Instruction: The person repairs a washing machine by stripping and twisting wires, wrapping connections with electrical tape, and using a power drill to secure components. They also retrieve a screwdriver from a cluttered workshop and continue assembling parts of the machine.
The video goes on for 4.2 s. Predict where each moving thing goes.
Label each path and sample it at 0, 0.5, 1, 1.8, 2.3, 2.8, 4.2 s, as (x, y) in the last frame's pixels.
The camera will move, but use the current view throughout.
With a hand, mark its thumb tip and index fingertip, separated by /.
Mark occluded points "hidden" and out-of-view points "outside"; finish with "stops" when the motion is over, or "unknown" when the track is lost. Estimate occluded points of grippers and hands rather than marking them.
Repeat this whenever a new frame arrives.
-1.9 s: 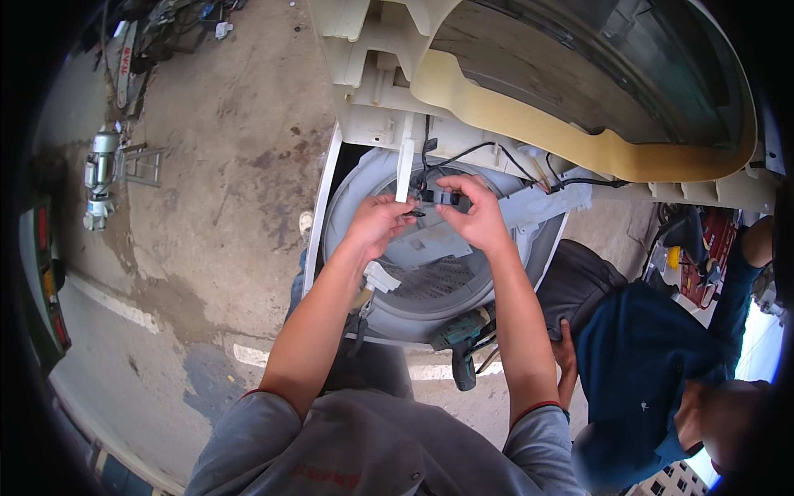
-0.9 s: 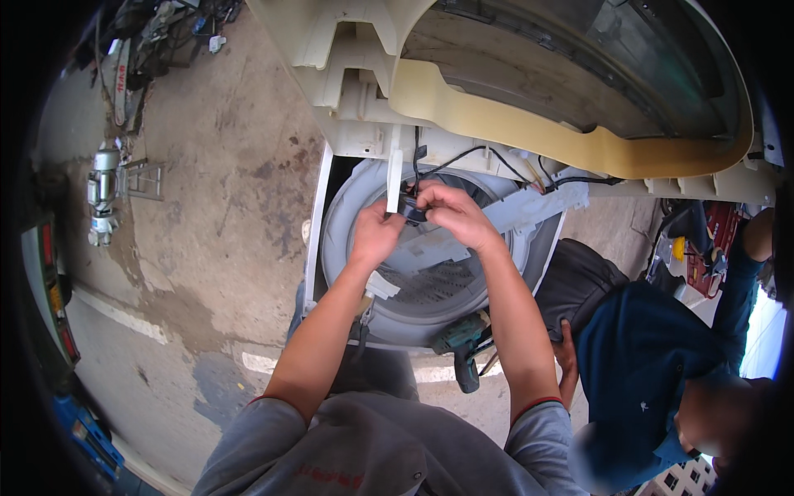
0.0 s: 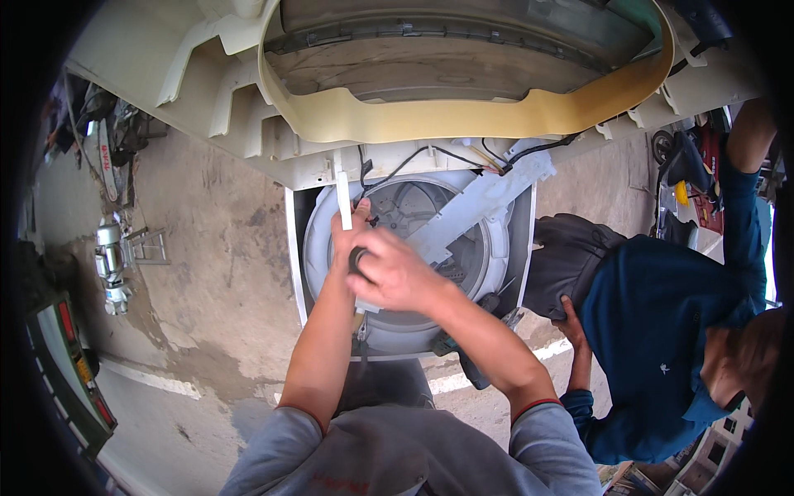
black electrical tape roll: (360, 262) (405, 347) (419, 392) (425, 361) (494, 249) (501, 245) (508, 247)
thin black cable: (365, 196) (369, 191) (367, 195) (362, 180) stops
left hand: (371, 200)/(373, 211) (365, 199)/(359, 205) (374, 199)/(358, 200) (260, 248)/(265, 245) (282, 288)/(286, 281) (432, 227)/(437, 213) (463, 184)/(464, 177)
right hand: (361, 267)/(378, 260) (395, 363)/(408, 356) (416, 390)/(411, 392) (410, 350)/(440, 348) (480, 252)/(506, 235) (484, 238)/(506, 225) (476, 185)/(468, 182)

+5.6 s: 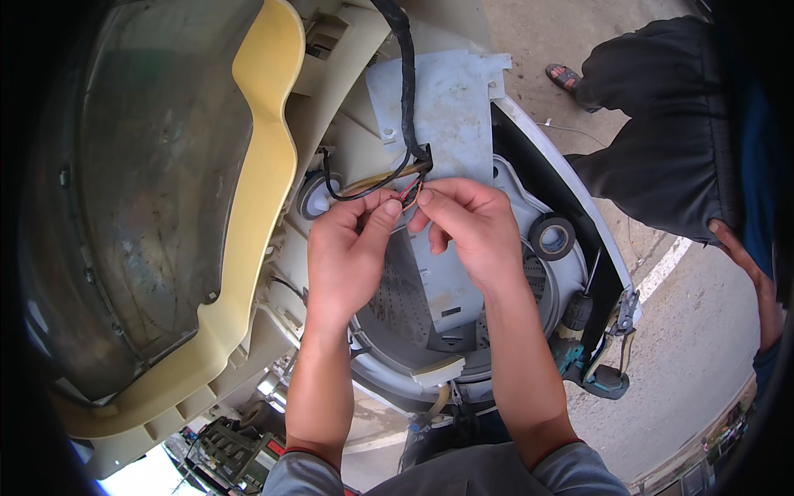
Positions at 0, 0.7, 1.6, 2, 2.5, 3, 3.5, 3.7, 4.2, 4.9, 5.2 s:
bundle of colored wires: (412, 195) (409, 195) (409, 196) (409, 193) (407, 195) (408, 197) (410, 197) (410, 195) (410, 193) (400, 183) (399, 189)
left hand: (391, 202)/(397, 203) (390, 201)/(398, 199) (388, 197)/(399, 208) (388, 193)/(402, 203) (390, 191)/(405, 200) (391, 192)/(403, 200) (382, 196)/(389, 192) (380, 218)/(379, 200) (391, 215)/(392, 203) (379, 200)/(379, 190) (386, 211)/(386, 205)
right hand: (424, 192)/(412, 196) (414, 192)/(406, 195) (414, 202)/(407, 211) (416, 194)/(406, 216) (413, 191)/(403, 216) (418, 194)/(409, 218) (421, 199)/(413, 211) (422, 204)/(410, 204) (412, 197)/(401, 196) (423, 241)/(427, 252) (523, 195)/(525, 215)

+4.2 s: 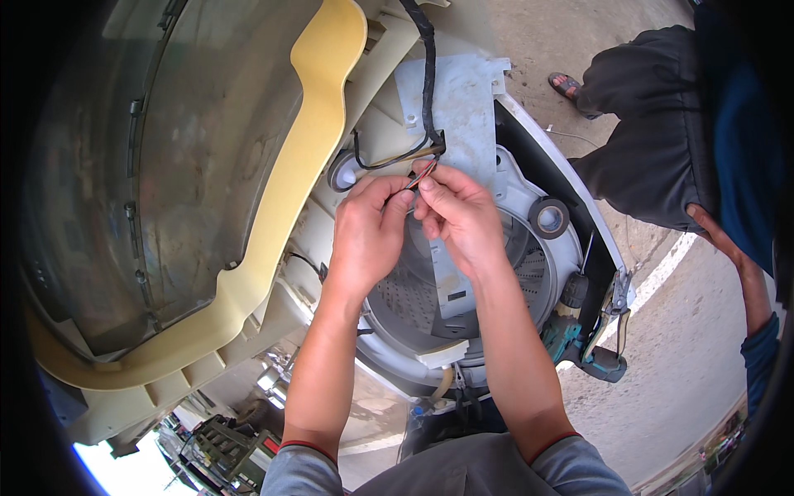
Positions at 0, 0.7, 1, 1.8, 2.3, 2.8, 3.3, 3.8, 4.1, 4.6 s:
thin black cable: (319, 270) (319, 270) (319, 270) (319, 270) (319, 270) (319, 270) (319, 270) (319, 270) (340, 242) (338, 205)
left hand: (405, 194)/(406, 184) (394, 182)/(394, 175) (401, 191)/(400, 188) (395, 195)/(406, 181) (397, 192)/(403, 180) (349, 227)/(358, 197) (316, 335)/(313, 317) (333, 283)/(323, 260) (351, 248)/(339, 235) (345, 215)/(344, 203)
right hand: (425, 178)/(415, 179) (433, 218)/(436, 229) (520, 176)/(522, 194) (411, 196)/(414, 186) (398, 226)/(403, 228) (574, 178)/(578, 201) (597, 157)/(612, 177) (477, 165)/(505, 187) (550, 94)/(553, 107) (472, 137)/(503, 148)

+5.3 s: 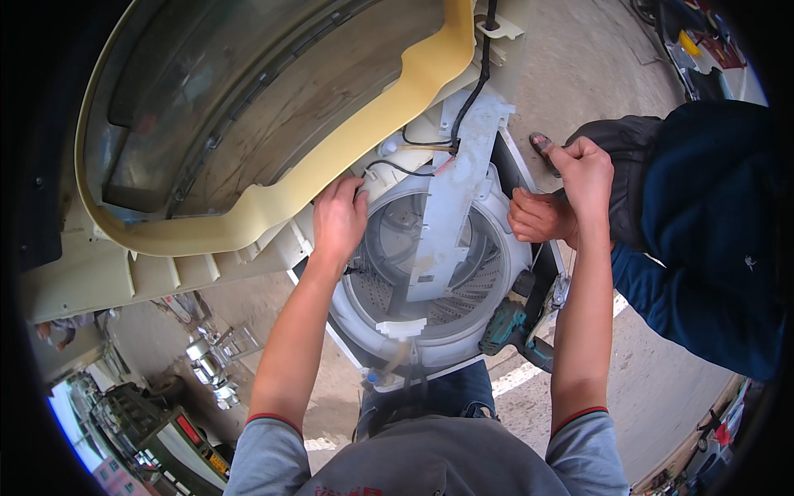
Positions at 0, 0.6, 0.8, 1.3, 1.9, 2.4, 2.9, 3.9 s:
thin black cable: (371, 166) (344, 228) (344, 228) (344, 228) (344, 228) hidden hidden hidden
bundle of colored wires: (444, 165) (444, 165) (444, 165) (445, 162) (438, 161) (436, 164) (415, 167) (427, 156)
left hand: (362, 193)/(359, 182) (430, 246)/(434, 231) (419, 202)/(420, 183) (421, 170)/(421, 164) (422, 166)/(419, 170) (416, 169)/(411, 173) (394, 175)/(389, 177) (403, 156)/(399, 164)
right hand: (555, 147)/(566, 162) (495, 170)/(496, 177) (458, 178)/(463, 196) (433, 170)/(429, 173) (430, 162)/(424, 170) (421, 251)/(412, 247) (386, 332)/(386, 330) (389, 356)/(387, 352)

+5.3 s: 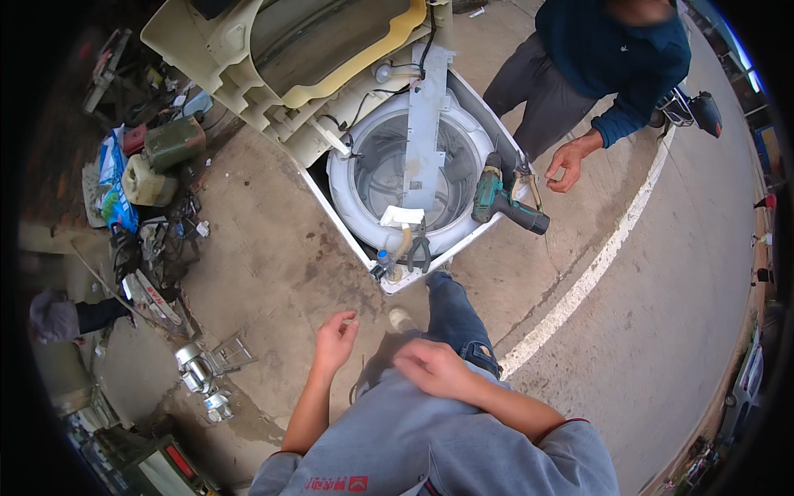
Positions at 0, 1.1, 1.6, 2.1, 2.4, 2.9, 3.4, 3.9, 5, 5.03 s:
left hand: (356, 323)/(354, 315) (438, 273)/(431, 261) (420, 312)/(409, 302) (402, 341)/(393, 331) (380, 349)/(371, 340) (346, 398)/(347, 403) (276, 331)/(281, 333) (206, 256)/(210, 260) (159, 96)/(161, 99) (159, 94)/(160, 97)
right hand: (400, 364)/(399, 360) (497, 224)/(498, 188) (497, 222)/(501, 192) (498, 218)/(505, 188) (500, 215)/(504, 185) (497, 210)/(506, 185) (315, 248)/(318, 238) (195, 122)/(200, 119) outside outside

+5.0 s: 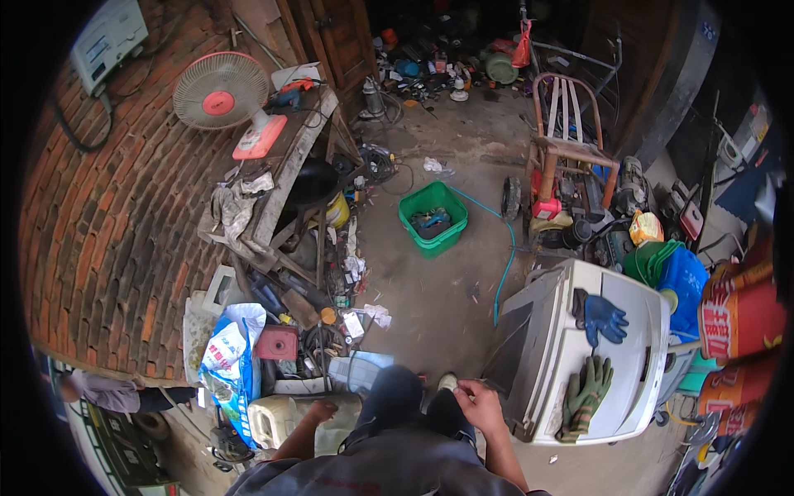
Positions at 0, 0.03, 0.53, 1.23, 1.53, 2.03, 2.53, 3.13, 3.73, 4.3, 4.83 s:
green-handled corded tool: hidden hidden hidden hidden hidden hidden (551, 10) (551, 10) (551, 10) (539, 35) (547, 25)
left hand: (337, 414)/(337, 414) (337, 410)/(337, 410) (339, 300)/(339, 302) (354, 158)/(354, 159) (369, 135)/(368, 139) (416, 99)/(415, 102) (478, 62)/(475, 66) (541, 39)/(538, 40) outside (546, 8)/(547, 11) (549, 6)/(548, 10)
right hand: (454, 393)/(458, 385) (459, 381)/(463, 373) (475, 293)/(481, 296) (447, 209)/(451, 217) (475, 151)/(474, 158) (484, 110)/(487, 118) (531, 82)/(534, 87) (604, 15)/(606, 6) unknown

